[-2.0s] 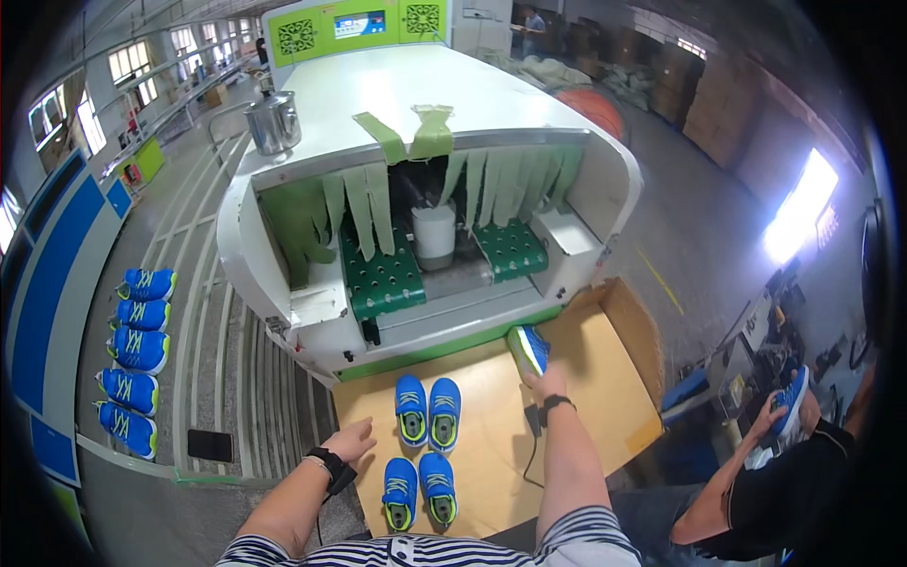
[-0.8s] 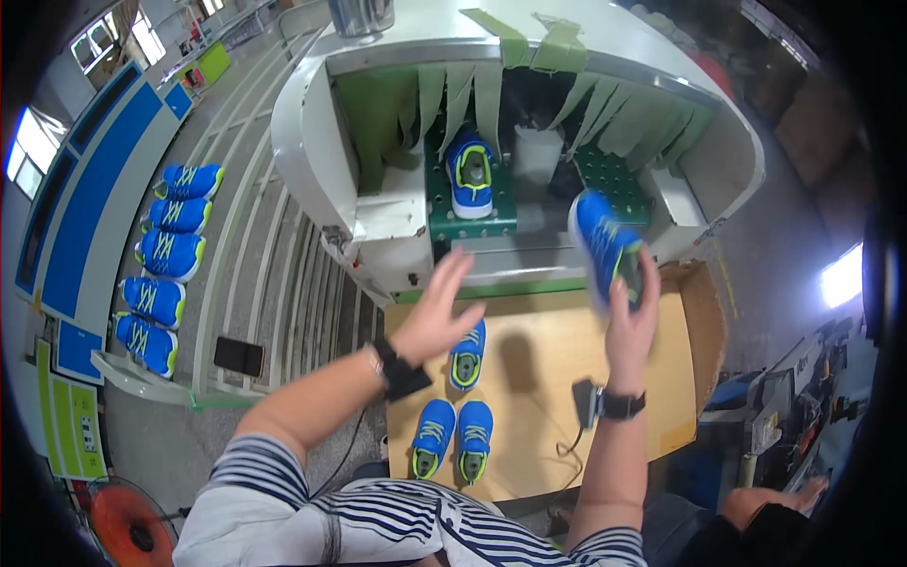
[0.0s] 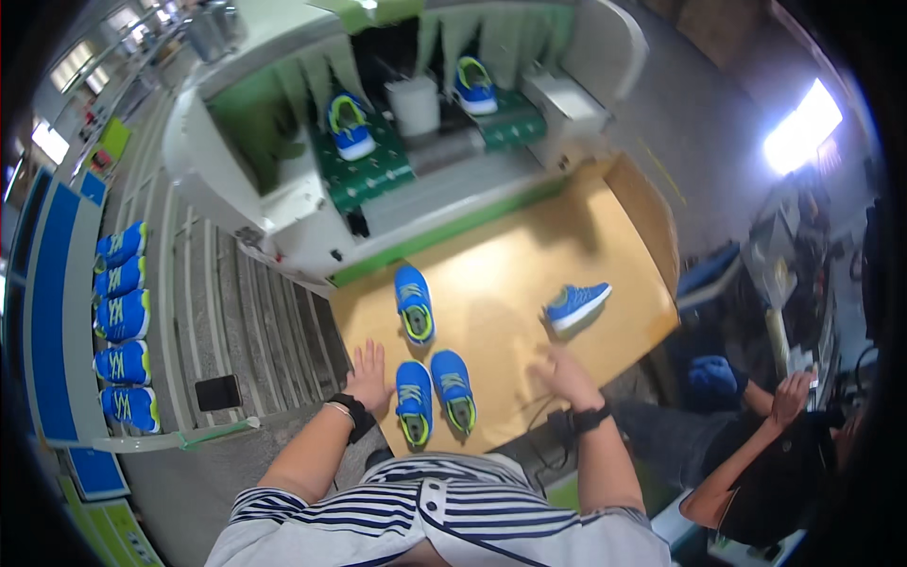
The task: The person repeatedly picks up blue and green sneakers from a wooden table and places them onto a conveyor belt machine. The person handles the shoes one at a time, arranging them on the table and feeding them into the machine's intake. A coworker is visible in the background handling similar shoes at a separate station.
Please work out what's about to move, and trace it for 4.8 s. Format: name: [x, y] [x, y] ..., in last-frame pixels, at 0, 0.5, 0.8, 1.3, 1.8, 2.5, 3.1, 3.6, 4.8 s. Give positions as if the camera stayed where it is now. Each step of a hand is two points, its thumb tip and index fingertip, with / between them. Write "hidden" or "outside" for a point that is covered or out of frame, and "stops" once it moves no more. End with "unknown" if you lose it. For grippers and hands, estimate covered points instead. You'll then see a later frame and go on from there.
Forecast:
blue and green sneaker: [414, 303] [414, 303] [414, 303] [450, 278] [501, 97] [485, 73] [485, 73] [485, 73] hidden
blue and green sneaker: [577, 306] [568, 300] [426, 295] [355, 136] [345, 126] [345, 126] [345, 126] [345, 126] hidden
left hand: [397, 390]/[378, 347] [396, 383]/[378, 342] [451, 332]/[408, 276] [387, 150]/[332, 136] [374, 328]/[372, 305] [393, 339]/[372, 293] [395, 359]/[381, 291] [398, 359]/[383, 289] unknown
right hand: [531, 370]/[542, 346] [555, 303]/[598, 284] [461, 320]/[473, 271] [465, 296]/[482, 255] [504, 138]/[532, 93] [482, 436]/[513, 394] [458, 444]/[501, 411] [460, 440]/[505, 411] [457, 436]/[505, 407]

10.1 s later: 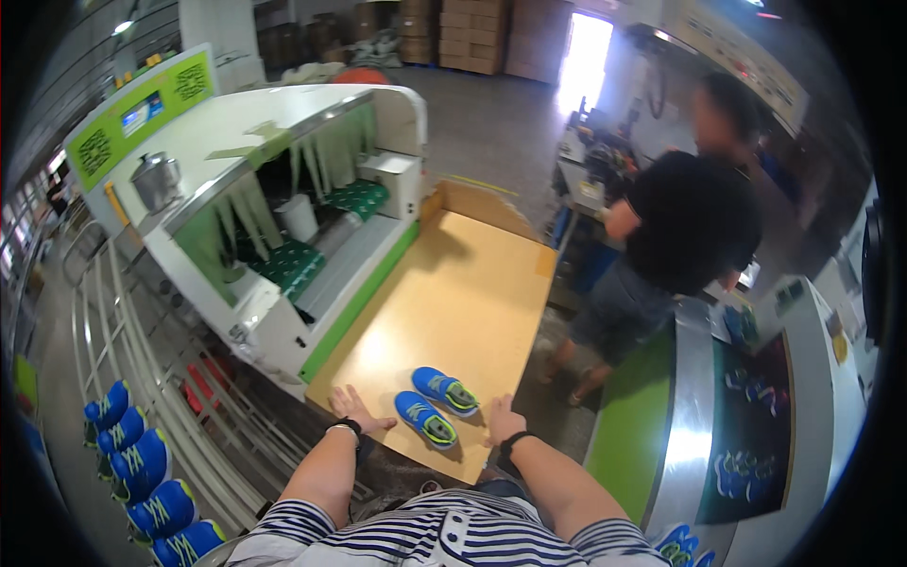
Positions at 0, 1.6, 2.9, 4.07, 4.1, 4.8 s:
blue and green sneaker: hidden [446, 277] [409, 354] [271, 245] stops
blue and green sneaker: hidden hidden hidden [455, 274] [455, 274] [382, 360]
left hand: [395, 425]/[347, 386] [387, 429]/[340, 390] [385, 353]/[382, 351] [391, 424]/[357, 411] [394, 428]/[359, 415] [383, 414]/[349, 406]
right hand: [486, 444]/[498, 403] [486, 445]/[497, 413] [434, 357]/[410, 333] [375, 283]/[358, 252] [385, 320]/[362, 293] [406, 355]/[372, 338]

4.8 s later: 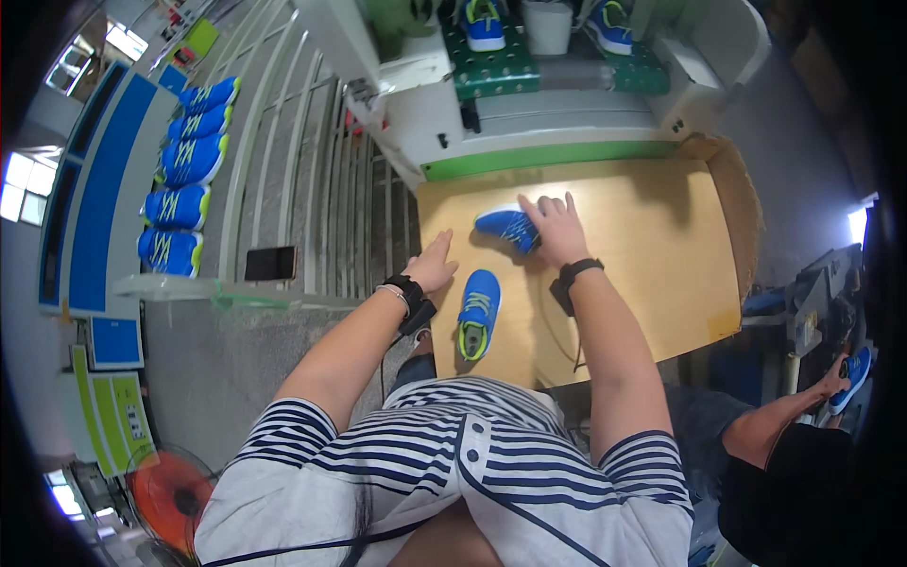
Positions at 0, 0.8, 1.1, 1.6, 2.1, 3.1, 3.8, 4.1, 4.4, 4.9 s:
blue and green sneaker: [478, 313] [510, 304] [512, 306] [512, 306] [509, 308] [467, 298] stops
blue and green sneaker: [510, 228] [544, 290] [551, 312] [550, 313] [546, 312] [539, 323] [546, 322] [516, 314] stops
blue and green sneaker: hidden hidden hidden hidden hidden [726, 276] [626, 316] [547, 322] stops
left hand: [465, 267]/[449, 231] [517, 351]/[497, 280] [522, 350]/[508, 283] [523, 350]/[511, 283] [511, 350]/[497, 279] [468, 318]/[458, 291] [557, 357]/[572, 315] [529, 338]/[537, 304] [523, 335]/[533, 298] [508, 339]/[535, 293]
right hand: [540, 245]/[526, 199] [528, 328]/[553, 279] [542, 344]/[560, 301] [535, 345]/[562, 304] [528, 341]/[553, 303] [711, 300]/[738, 302] [618, 337]/[636, 314] [537, 343]/[570, 306] [534, 368]/[571, 332] [502, 446]/[514, 447]

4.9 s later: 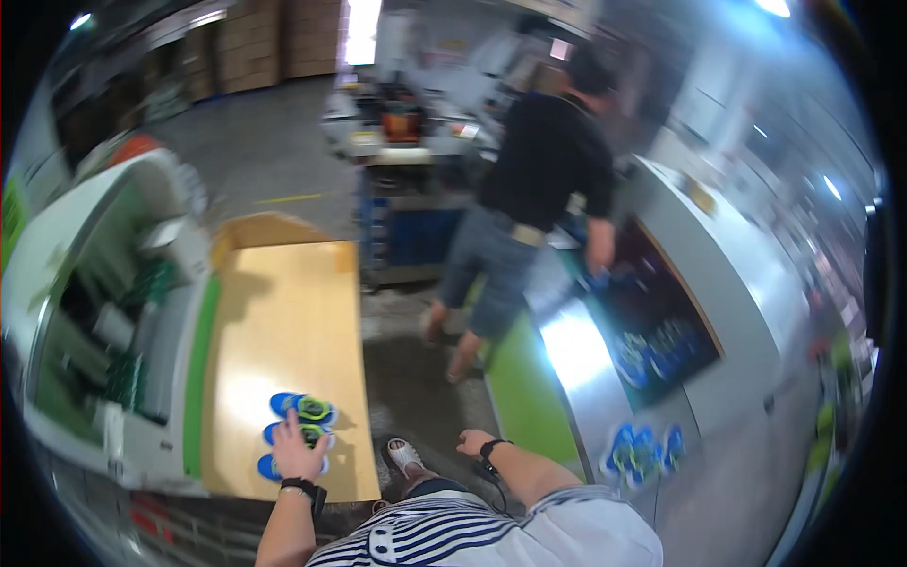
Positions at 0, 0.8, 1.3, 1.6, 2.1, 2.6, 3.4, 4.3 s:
blue and green sneaker: hidden hidden hidden hidden [238, 263] [238, 263] [238, 263] [253, 315]
left hand: [326, 440]/[289, 413] [325, 432]/[293, 402] [322, 431]/[291, 401] [322, 430]/[293, 401] [323, 430]/[293, 401] [319, 433]/[287, 402] [331, 432]/[292, 411] [297, 421]/[283, 421]
right hand: [457, 449]/[460, 438] [474, 498]/[479, 493] [478, 494]/[484, 492] [476, 498]/[481, 493] [476, 498]/[483, 497] [471, 495]/[476, 493] [375, 345]/[373, 339] [263, 319]/[255, 311]

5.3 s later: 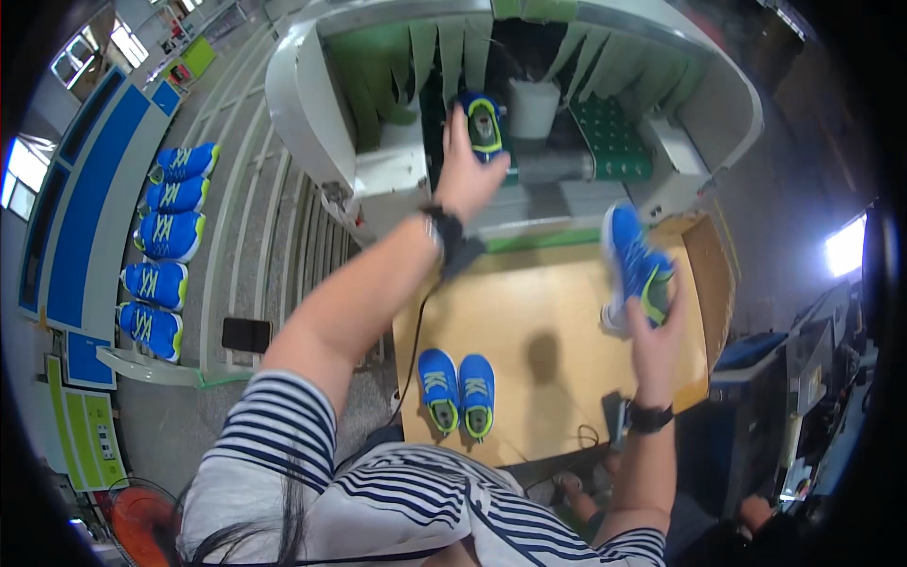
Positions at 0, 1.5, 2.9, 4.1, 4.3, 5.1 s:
blue and green sneaker: [615, 312] [516, 395] stops
left hand: [505, 157]/[456, 107] [490, 415]/[503, 385] [500, 400]/[519, 371] [504, 390]/[525, 363] stops
right hand: [633, 301]/[674, 261] [520, 417]/[526, 393] [388, 534]/[386, 533] [376, 527]/[375, 526] [378, 529]/[380, 528] [379, 527]/[383, 527]

